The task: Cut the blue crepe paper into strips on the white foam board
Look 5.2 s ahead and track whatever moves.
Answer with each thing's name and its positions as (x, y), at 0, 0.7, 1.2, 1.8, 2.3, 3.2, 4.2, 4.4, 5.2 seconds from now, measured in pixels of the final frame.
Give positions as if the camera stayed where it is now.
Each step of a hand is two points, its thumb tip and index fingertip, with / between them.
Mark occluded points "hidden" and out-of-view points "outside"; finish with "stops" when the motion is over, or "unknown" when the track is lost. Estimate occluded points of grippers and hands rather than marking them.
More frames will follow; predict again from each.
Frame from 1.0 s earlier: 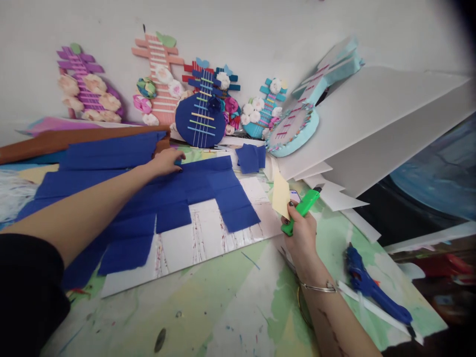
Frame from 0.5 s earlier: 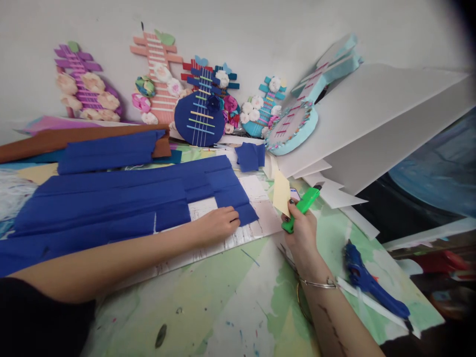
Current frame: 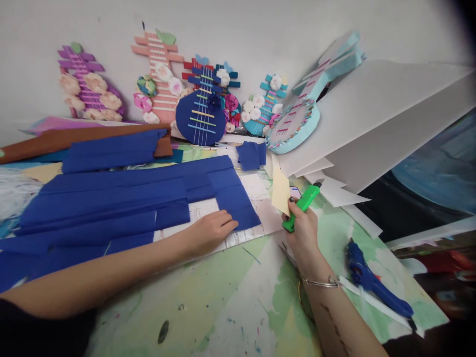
large blue crepe paper sheet: (125, 203) (123, 210) (119, 216) stops
pale yellow card template: (280, 191) (241, 210) (237, 222) (237, 221) (236, 223) stops
green utility knife: (302, 205) (271, 193) (252, 210) (254, 207) (250, 212) (253, 208) (250, 211) stops
left hand: (230, 225)/(237, 226) (235, 247)/(238, 248) (220, 248)/(228, 248) (216, 237)/(224, 229) (217, 239)/(223, 232) (216, 239)/(223, 236) stops
right hand: (288, 199)/(291, 199) (257, 208)/(261, 206) (250, 220)/(249, 219) (254, 222)/(250, 220) (250, 225)/(247, 224) stops

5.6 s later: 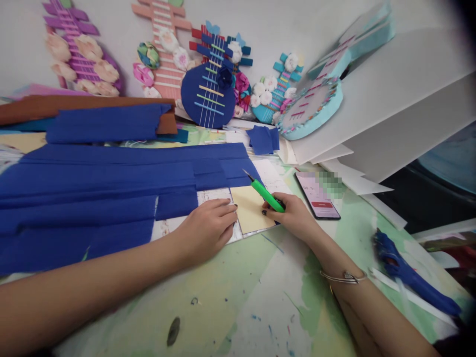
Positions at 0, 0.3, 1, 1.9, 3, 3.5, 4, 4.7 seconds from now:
green utility knife: (267, 195) (268, 195) (268, 195) (268, 192) (288, 189) (330, 182) (309, 189) (295, 192)
left hand: (233, 224)/(239, 222) (233, 224)/(239, 221) (233, 224)/(238, 221) (254, 228)/(258, 207) (256, 230)/(256, 207) (254, 229)/(254, 214) (255, 228)/(264, 206) (254, 228)/(262, 205)
right hand: (267, 212)/(264, 210) (266, 211)/(265, 210) (267, 211)/(265, 209) (269, 210)/(269, 209) (288, 195)/(285, 167) (307, 179)/(302, 168) (290, 182)/(289, 186) (278, 187)/(278, 183)

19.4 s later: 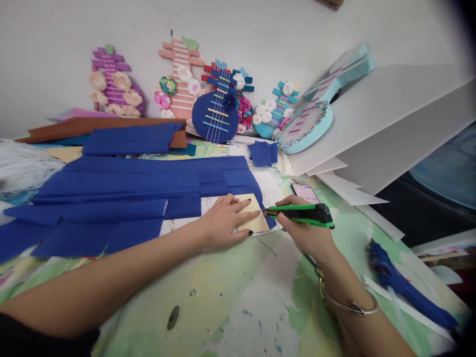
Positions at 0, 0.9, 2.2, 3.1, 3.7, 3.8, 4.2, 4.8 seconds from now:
green utility knife: (300, 213) (298, 213) (302, 245) (302, 253) (301, 255) (300, 257) (300, 261) (305, 264)
right hand: (279, 214)/(276, 208) (278, 215)/(275, 211) (281, 236)/(280, 224) (282, 240)/(280, 230) (282, 242)/(280, 233) (282, 242)/(279, 231) (282, 244)/(277, 234) (285, 244)/(280, 234)

